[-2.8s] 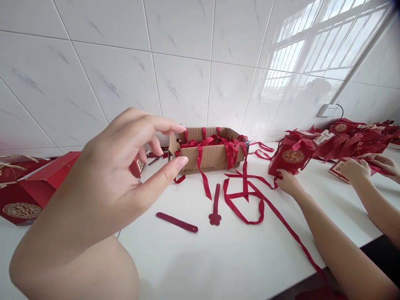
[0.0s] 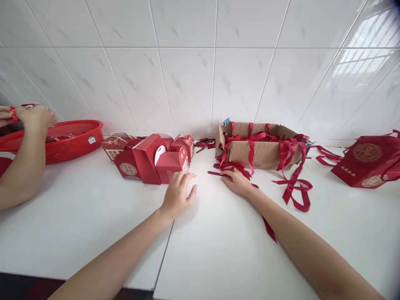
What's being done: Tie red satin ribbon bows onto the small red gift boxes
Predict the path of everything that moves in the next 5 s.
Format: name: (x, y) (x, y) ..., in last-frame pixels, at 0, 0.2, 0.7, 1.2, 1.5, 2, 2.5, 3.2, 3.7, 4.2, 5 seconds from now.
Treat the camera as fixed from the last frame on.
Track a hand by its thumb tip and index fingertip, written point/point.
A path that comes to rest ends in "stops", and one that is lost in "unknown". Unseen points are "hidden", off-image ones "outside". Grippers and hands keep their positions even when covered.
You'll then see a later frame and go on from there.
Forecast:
plain red gift box: (148, 158) (148, 158) (145, 155) (213, 182) (274, 206) stops
cardboard box of ribbons: (261, 147) (261, 147) (261, 147) (261, 147) (266, 142) (275, 143) (276, 148) (275, 137) (272, 144) stops
long red satin ribbon: (266, 221) (291, 226) stops
straight dark red strap: (217, 174) (229, 173) (229, 173) (229, 173) hidden hidden hidden hidden hidden hidden hidden
left hand: (198, 189)/(201, 182) (173, 168)/(161, 159) (138, 142)/(120, 137) unknown
right hand: (220, 179)/(217, 173) (240, 168)/(237, 168) (318, 132)/(316, 126) (294, 140)/(291, 132) (274, 153)/(268, 143) (280, 173)/(278, 169) (290, 183)/(277, 175) (285, 158)/(283, 164) (297, 180)/(277, 170) (302, 179)/(281, 171) (300, 177)/(277, 168)

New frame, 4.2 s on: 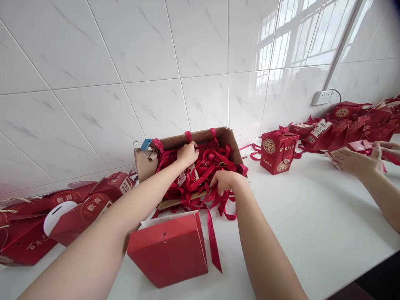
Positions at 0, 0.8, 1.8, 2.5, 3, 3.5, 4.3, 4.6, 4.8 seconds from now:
cardboard box of ribbons: (189, 168) (192, 167) (194, 163) (175, 171) stops
dark red handle strap with brass pin: hidden hidden (131, 174) (141, 206) (149, 215) (143, 218) (138, 223) (130, 230) (128, 230)
left hand: (197, 150)/(197, 146) (192, 153)/(193, 154) (110, 160)/(107, 156) (131, 182)/(123, 172) (135, 189)/(136, 182) (135, 197)/(143, 194) (125, 206)/(131, 212) (121, 213)/(122, 220) (120, 217)/(117, 228)
right hand: (225, 195)/(209, 191) (224, 192)/(208, 188) (216, 177)/(205, 173) (142, 184)/(140, 189) (149, 191)/(147, 187) (146, 192)/(149, 188) (136, 205)/(137, 200) (131, 213)/(128, 210) (128, 216)/(127, 213)

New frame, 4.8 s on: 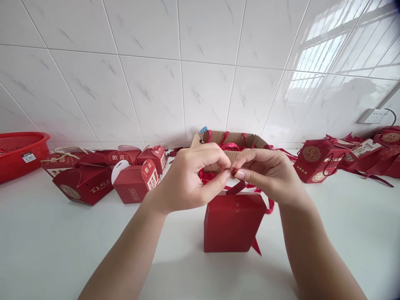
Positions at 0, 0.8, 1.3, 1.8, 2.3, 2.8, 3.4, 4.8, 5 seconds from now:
plain red gift box: (233, 223) (235, 222) (222, 201) (221, 195) stops
dark red handle strap with brass pin: (238, 185) (323, 214) hidden hidden hidden hidden hidden (230, 186) (229, 186)
left hand: (226, 173)/(228, 181) (237, 220)/(233, 199) (221, 189)/(232, 177) (222, 179)/(218, 169) (227, 174)/(222, 167) (225, 176)/(220, 176) (223, 170)/(214, 177) (223, 173)/(208, 176) (224, 175)/(209, 177)
right hand: (237, 174)/(235, 171) (338, 174)/(350, 167) (246, 200)/(244, 204) (239, 187)/(235, 190) (238, 184)/(235, 185) (236, 184)/(234, 186) (236, 180)/(233, 179) (226, 175)/(226, 175) (228, 176)/(228, 177)

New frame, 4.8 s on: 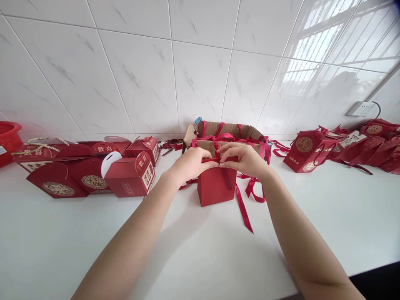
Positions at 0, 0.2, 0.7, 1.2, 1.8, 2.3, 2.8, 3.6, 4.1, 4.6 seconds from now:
plain red gift box: (217, 183) (216, 184) (216, 184) (223, 180) (231, 178) (230, 181) (232, 180) (238, 160) (223, 174) (216, 177)
dark red handle strap with brass pin: (225, 177) (225, 177) (226, 177) (229, 174) (229, 161) (226, 172) (230, 164) (225, 146) (196, 129) (205, 152)
left hand: (218, 163)/(203, 167) (219, 165)/(203, 168) (219, 168)/(206, 171) (217, 148)/(210, 160) (229, 134)/(225, 141) (230, 134)/(224, 148) (233, 140)/(229, 150) (212, 157)/(205, 157) (182, 112)/(189, 105) (200, 141)/(217, 132)
right hand: (222, 165)/(221, 166) (223, 166)/(223, 168) (224, 166)/(222, 168) (236, 155)/(238, 156) (255, 139)/(259, 142) (249, 144)/(253, 147) (241, 153)/(246, 155) (250, 144)/(260, 146) (232, 157)/(239, 160) (227, 168)/(231, 175)

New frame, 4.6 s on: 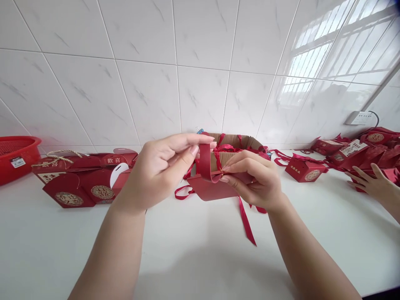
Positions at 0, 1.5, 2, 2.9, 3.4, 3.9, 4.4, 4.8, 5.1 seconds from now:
plain red gift box: (216, 185) (231, 176) (231, 177) (232, 178) (230, 181) (229, 181) (223, 182) (216, 191) (215, 190)
dark red handle strap with brass pin: (206, 163) (218, 176) (218, 178) (222, 174) (224, 175) (222, 172) (219, 161) (217, 151) (216, 150)
left hand: (201, 153)/(215, 146) (221, 170)/(229, 170) (220, 171)/(228, 176) (220, 168)/(232, 172) (220, 169)/(231, 174) (218, 166)/(228, 171) (221, 164)/(223, 164) (217, 162)/(221, 165) (217, 161)/(220, 164)
right hand: (225, 177)/(229, 183) (232, 170)/(232, 169) (228, 175)/(229, 172) (232, 172)/(233, 170) (231, 173)/(230, 167) (231, 169)/(229, 167) (229, 165)/(229, 168) (223, 165)/(223, 160) (223, 164)/(224, 162)

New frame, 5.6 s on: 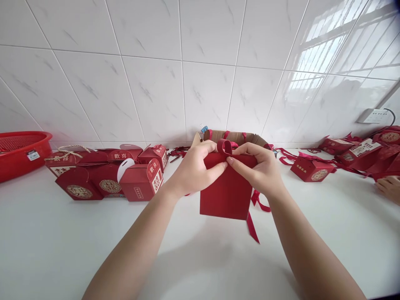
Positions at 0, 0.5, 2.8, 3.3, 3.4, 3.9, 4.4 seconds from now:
plain red gift box: (226, 188) (214, 195) (295, 179) stops
dark red handle strap with brass pin: (224, 148) hidden hidden (324, 159) stops
small red gift box with double-happiness label: (141, 180) (141, 180) hidden (169, 185) (180, 193) (210, 202) (211, 205)
red satin ribbon: hidden hidden (276, 137) (275, 157) (275, 162) (274, 192) (253, 200)
left hand: (227, 162)/(230, 159) (227, 153)/(214, 158) unknown
right hand: (231, 161)/(233, 162) (219, 168)/(216, 166) (291, 141)/(293, 133) unknown

